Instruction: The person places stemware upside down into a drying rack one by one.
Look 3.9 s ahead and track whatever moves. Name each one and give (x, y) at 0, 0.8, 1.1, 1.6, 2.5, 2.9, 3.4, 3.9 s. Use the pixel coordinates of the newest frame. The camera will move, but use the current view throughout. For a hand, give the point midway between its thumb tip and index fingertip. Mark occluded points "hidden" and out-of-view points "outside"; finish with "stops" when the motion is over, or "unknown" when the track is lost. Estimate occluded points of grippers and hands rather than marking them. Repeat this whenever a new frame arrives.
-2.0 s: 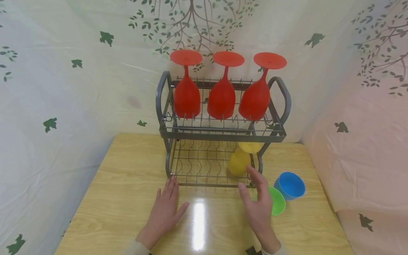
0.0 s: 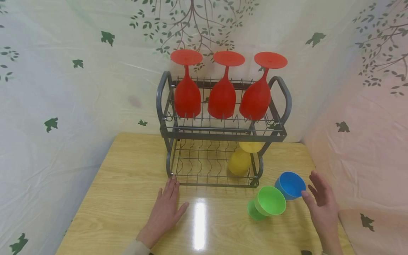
blue plastic wine glass: (289, 187) (289, 187) (289, 187) (289, 187) (298, 185) (305, 182) (312, 180) (312, 179)
right hand: (309, 183) (299, 188) (298, 188) (294, 189) (304, 187) (313, 184) (320, 182) (319, 182)

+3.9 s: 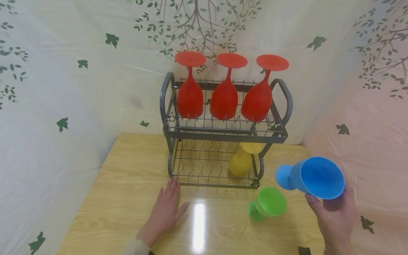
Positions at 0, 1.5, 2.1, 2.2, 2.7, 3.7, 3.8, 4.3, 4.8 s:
blue plastic wine glass: (313, 178) (233, 181) (220, 183) (219, 184) (220, 187) (214, 184) (213, 183) (205, 179) (208, 178)
left hand: (184, 192) (189, 176) (198, 178) (200, 180) (210, 185) (194, 184) (191, 183) (182, 179) (184, 177)
right hand: (319, 182) (238, 184) (222, 186) (220, 187) (213, 191) (241, 183) (243, 182) (248, 175) (239, 178)

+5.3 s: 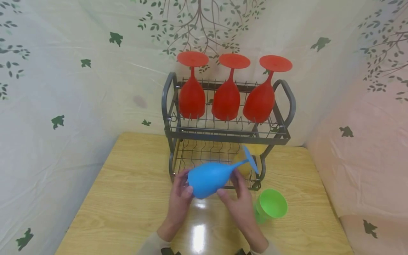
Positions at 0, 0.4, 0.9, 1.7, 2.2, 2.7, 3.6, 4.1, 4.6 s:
blue plastic wine glass: (216, 177) (219, 177) (220, 175) (222, 168) (221, 165) (220, 163) stops
left hand: (193, 178) (196, 178) (194, 179) (192, 190) (192, 193) stops
right hand: (227, 177) (223, 177) (224, 175) (223, 168) (221, 167) (220, 165) (220, 164) (227, 172) (243, 182)

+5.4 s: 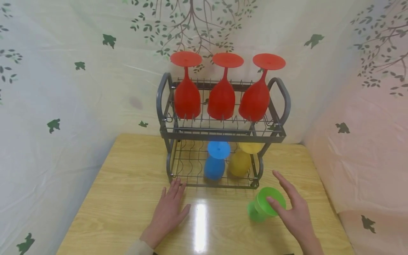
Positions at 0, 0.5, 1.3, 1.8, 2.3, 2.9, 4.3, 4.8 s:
green plastic wine glass: (266, 204) (266, 204) (266, 204) (266, 204) (266, 205) (266, 204) (244, 199) (232, 197)
right hand: (272, 186) (277, 192) (277, 202) (276, 204) (273, 206) (271, 204) (249, 195) (237, 193)

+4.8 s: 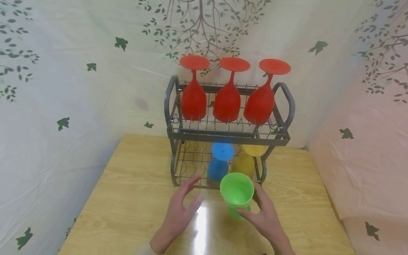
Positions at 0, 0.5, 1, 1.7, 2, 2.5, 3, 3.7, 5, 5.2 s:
green plastic wine glass: (237, 195) (226, 193) (221, 194) (220, 195) (221, 195) (222, 194) (218, 191) (213, 187) (216, 187) (216, 187)
left hand: (201, 185) (204, 184) (207, 187) (211, 194) (213, 195) (211, 195) (200, 192) (189, 188) (188, 183) (188, 183)
right hand: (241, 194) (228, 193) (223, 195) (217, 198) (215, 198) (217, 199) (228, 198) (248, 186) (225, 188) (223, 187)

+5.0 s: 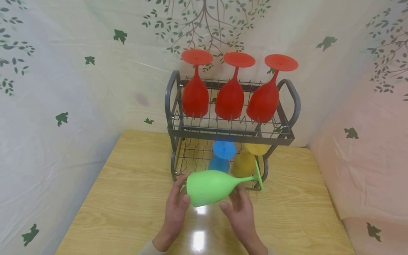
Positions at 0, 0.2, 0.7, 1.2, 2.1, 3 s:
green plastic wine glass: (217, 186) (218, 186) (216, 182) (210, 173) (196, 164) (192, 161)
left hand: (189, 182) (189, 183) (187, 181) (185, 189) (186, 195) (185, 195)
right hand: (227, 188) (224, 187) (222, 183) (213, 175) (196, 167) (194, 164)

